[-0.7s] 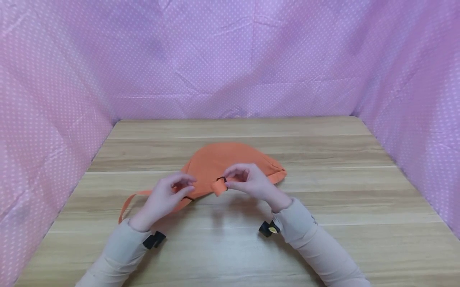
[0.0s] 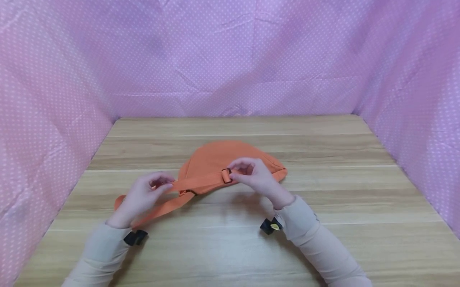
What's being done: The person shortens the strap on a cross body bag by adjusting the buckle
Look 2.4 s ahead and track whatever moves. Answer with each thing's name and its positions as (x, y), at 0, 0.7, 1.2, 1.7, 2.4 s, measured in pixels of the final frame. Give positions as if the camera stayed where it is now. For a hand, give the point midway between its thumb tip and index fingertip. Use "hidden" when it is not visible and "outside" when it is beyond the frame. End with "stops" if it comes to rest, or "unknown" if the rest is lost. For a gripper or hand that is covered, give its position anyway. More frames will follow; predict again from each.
left hand: (171, 185) (162, 182) (191, 173) (210, 181) (208, 182)
right hand: (227, 173) (228, 170) (216, 176) (214, 175) (224, 179)

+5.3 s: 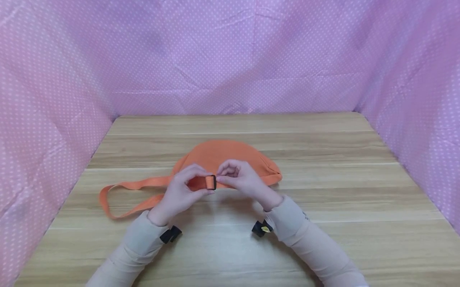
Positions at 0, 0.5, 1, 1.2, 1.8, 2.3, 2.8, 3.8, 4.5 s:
left hand: (211, 187) (210, 185) (212, 187) (215, 190) (213, 189) (212, 188) (217, 188) (211, 180) (196, 181)
right hand: (215, 179) (226, 182) (223, 183) (220, 184) (225, 178) (235, 185) (227, 184) (221, 181) (222, 181)

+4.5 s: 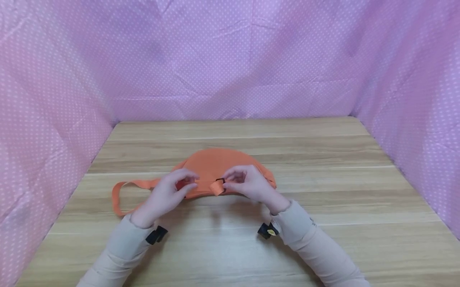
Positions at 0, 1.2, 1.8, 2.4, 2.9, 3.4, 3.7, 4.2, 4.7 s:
left hand: (195, 184) (168, 185) (203, 183) (214, 184) (216, 185) (218, 187) (218, 187) (218, 189) (223, 189)
right hand: (220, 184) (229, 177) (218, 178) (215, 179) (229, 183) (228, 183) (226, 183) (224, 183) (224, 178)

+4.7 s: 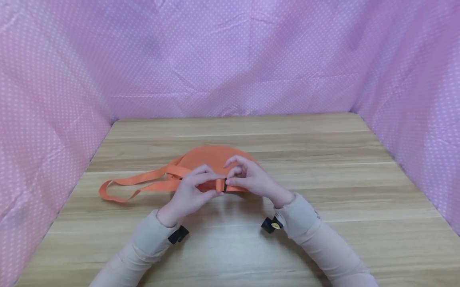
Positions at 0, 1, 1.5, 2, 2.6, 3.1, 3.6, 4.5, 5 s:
orange cross body bag: (217, 162) (218, 162) (216, 162) (214, 161) (218, 165) (218, 164) (218, 165) (219, 161) (216, 171)
left hand: (222, 188) (215, 179) (215, 181) (222, 187) (222, 185) (221, 185) (221, 186) (217, 180) (206, 174)
right hand: (224, 176) (238, 177) (229, 177) (224, 176) (238, 177) (232, 178) (227, 179) (228, 180) (231, 177)

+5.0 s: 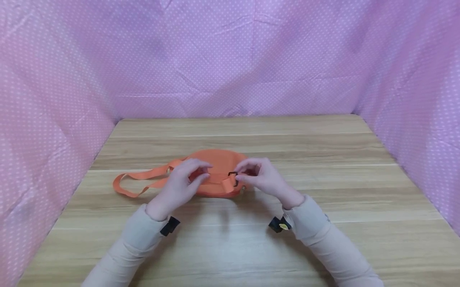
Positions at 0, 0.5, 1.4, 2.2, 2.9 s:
orange cross body bag: (218, 171) (217, 172) (221, 173) (224, 171) (228, 162)
left hand: (209, 173) (191, 173) (199, 183) (197, 183) (195, 180)
right hand: (233, 176) (246, 174) (259, 165) (266, 174) (283, 175)

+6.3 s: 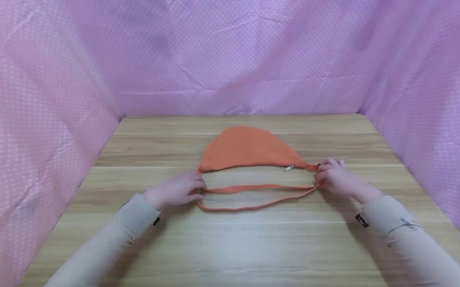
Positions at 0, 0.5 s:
left hand: (202, 197) (197, 188)
right hand: (318, 189) (332, 187)

